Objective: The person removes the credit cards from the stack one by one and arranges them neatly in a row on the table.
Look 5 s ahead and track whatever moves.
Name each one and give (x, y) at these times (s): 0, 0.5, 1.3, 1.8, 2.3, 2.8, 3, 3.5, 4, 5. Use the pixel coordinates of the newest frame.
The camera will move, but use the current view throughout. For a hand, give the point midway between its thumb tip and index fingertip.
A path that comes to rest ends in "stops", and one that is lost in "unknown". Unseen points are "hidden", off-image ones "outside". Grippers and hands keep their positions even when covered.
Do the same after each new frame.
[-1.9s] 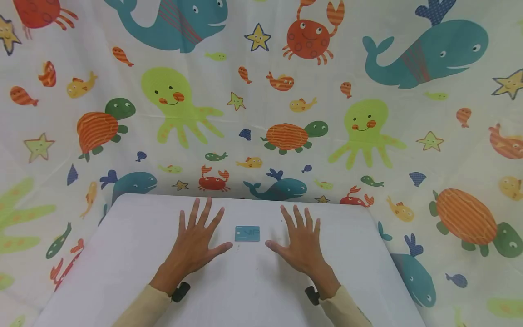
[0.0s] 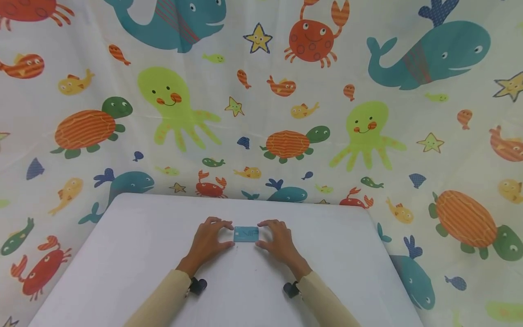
teal credit card: (246, 234) (247, 235) (247, 235) (246, 234) (247, 233) (243, 233) (241, 234) (237, 235) (233, 237) (222, 242)
left hand: (229, 237) (232, 237) (232, 237) (233, 236) (232, 236) (228, 237) (226, 238) (221, 239) (215, 241) (204, 246)
right hand: (251, 235) (250, 236) (250, 236) (250, 236) (249, 235) (246, 235) (244, 236) (239, 237) (235, 238) (224, 243)

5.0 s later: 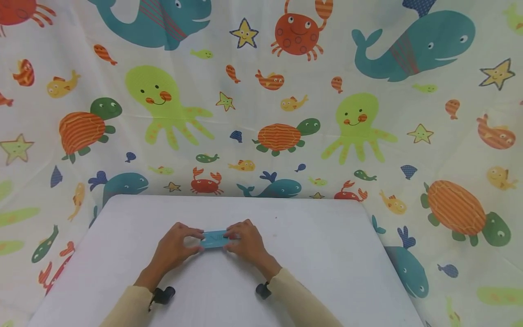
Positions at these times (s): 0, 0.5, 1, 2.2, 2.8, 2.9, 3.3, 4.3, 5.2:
teal credit card: (215, 239) (209, 242) (203, 243) (186, 251) (176, 255) (174, 256) (169, 259) (159, 268) (157, 270)
left hand: (198, 244) (192, 247) (186, 249) (168, 256) (157, 260) (156, 261) (150, 263) (140, 270) (141, 275)
right hand: (218, 241) (212, 243) (206, 245) (188, 252) (179, 256) (178, 258) (172, 261) (162, 270) (163, 271)

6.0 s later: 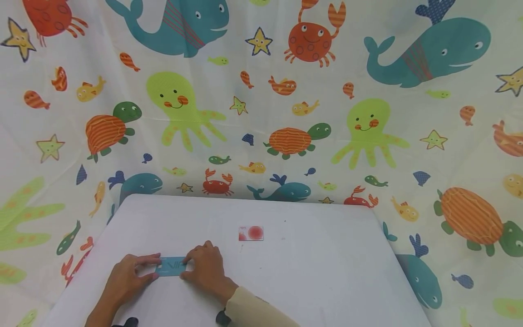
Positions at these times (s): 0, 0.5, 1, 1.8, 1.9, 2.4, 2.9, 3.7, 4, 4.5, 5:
left hand: (155, 271) (160, 263) (169, 256) (182, 249) (183, 249) (188, 248) (197, 246) (212, 246) (219, 246) (225, 242) (232, 238)
right hand: (175, 269) (181, 264) (191, 258) (208, 252) (209, 252) (219, 248) (230, 245) (246, 239) (250, 239) (256, 238) (259, 236)

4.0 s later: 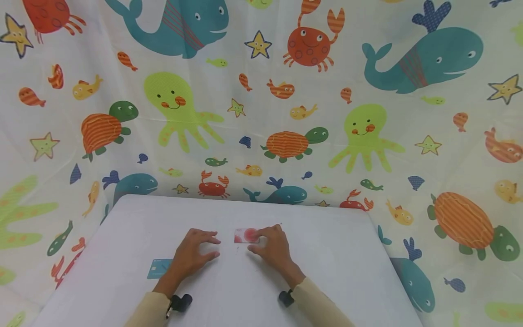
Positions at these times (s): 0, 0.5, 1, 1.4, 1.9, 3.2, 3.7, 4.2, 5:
white and red credit card: (247, 235) (247, 235) (247, 235) (248, 235) (248, 233) (248, 234) (246, 235) (242, 239) (233, 246)
left hand: (214, 248) (221, 244) (228, 240) (230, 239) (234, 238) (234, 236) (232, 238) (227, 242) (217, 250)
right hand: (246, 241) (252, 240) (255, 238) (252, 237) (250, 236) (250, 236) (248, 237) (244, 242) (235, 249)

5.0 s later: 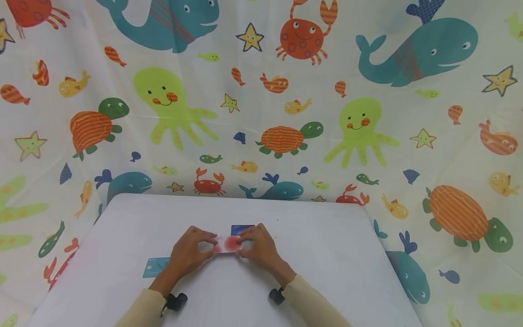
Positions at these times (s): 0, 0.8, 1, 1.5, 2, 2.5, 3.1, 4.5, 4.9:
white and red credit card: (227, 244) (218, 252) (216, 254) (211, 256) (206, 261) (199, 264) (195, 265) (203, 260) (203, 260)
left hand: (212, 248) (202, 255) (200, 256) (195, 258) (189, 263) (183, 267) (180, 268) (185, 258) (189, 251)
right hand: (231, 247) (222, 255) (219, 256) (215, 260) (209, 263) (204, 266) (200, 266) (204, 259) (213, 252)

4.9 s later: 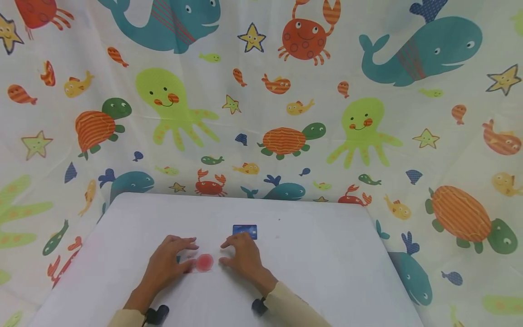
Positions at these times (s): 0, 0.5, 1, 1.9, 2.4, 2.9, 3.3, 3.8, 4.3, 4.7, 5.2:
left hand: (191, 253) (198, 248) (205, 245) (219, 242) (224, 241) (228, 240) (232, 238) stops
right hand: (215, 254) (224, 247) (232, 245) (244, 240) (247, 240) (248, 237) stops

